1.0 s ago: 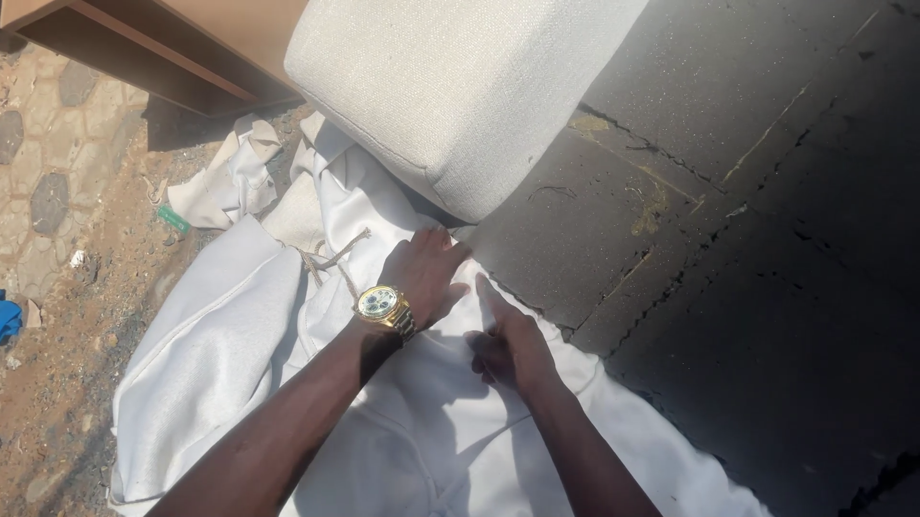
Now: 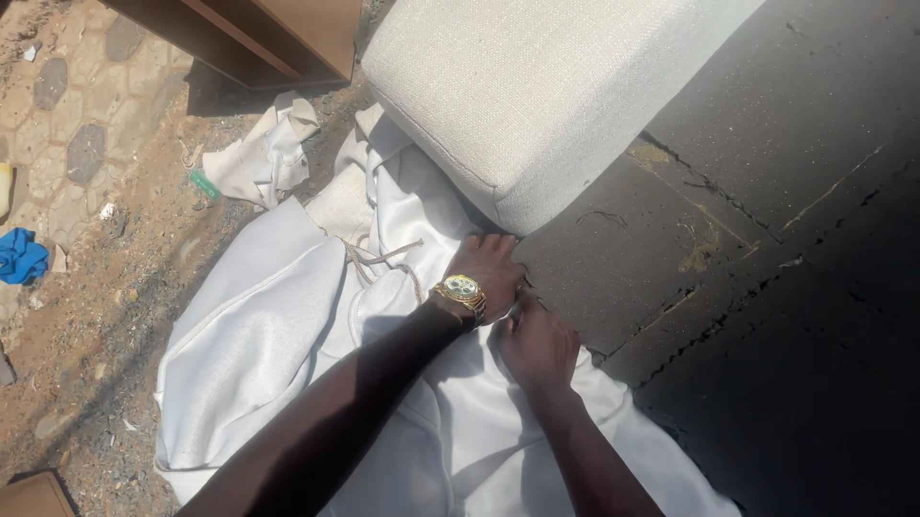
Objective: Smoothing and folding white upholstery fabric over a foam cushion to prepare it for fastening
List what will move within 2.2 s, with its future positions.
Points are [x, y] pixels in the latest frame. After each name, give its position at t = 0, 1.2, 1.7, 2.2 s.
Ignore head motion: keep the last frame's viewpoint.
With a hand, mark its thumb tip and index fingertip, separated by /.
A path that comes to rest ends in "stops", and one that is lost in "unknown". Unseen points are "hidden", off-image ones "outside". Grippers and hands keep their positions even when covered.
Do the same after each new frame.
white upholstery fabric: [424, 395] [383, 341] [379, 322] [396, 308]
left hand: [519, 286]/[513, 280] [295, 235]/[279, 238] [308, 208]/[290, 181] [253, 148]/[256, 150]

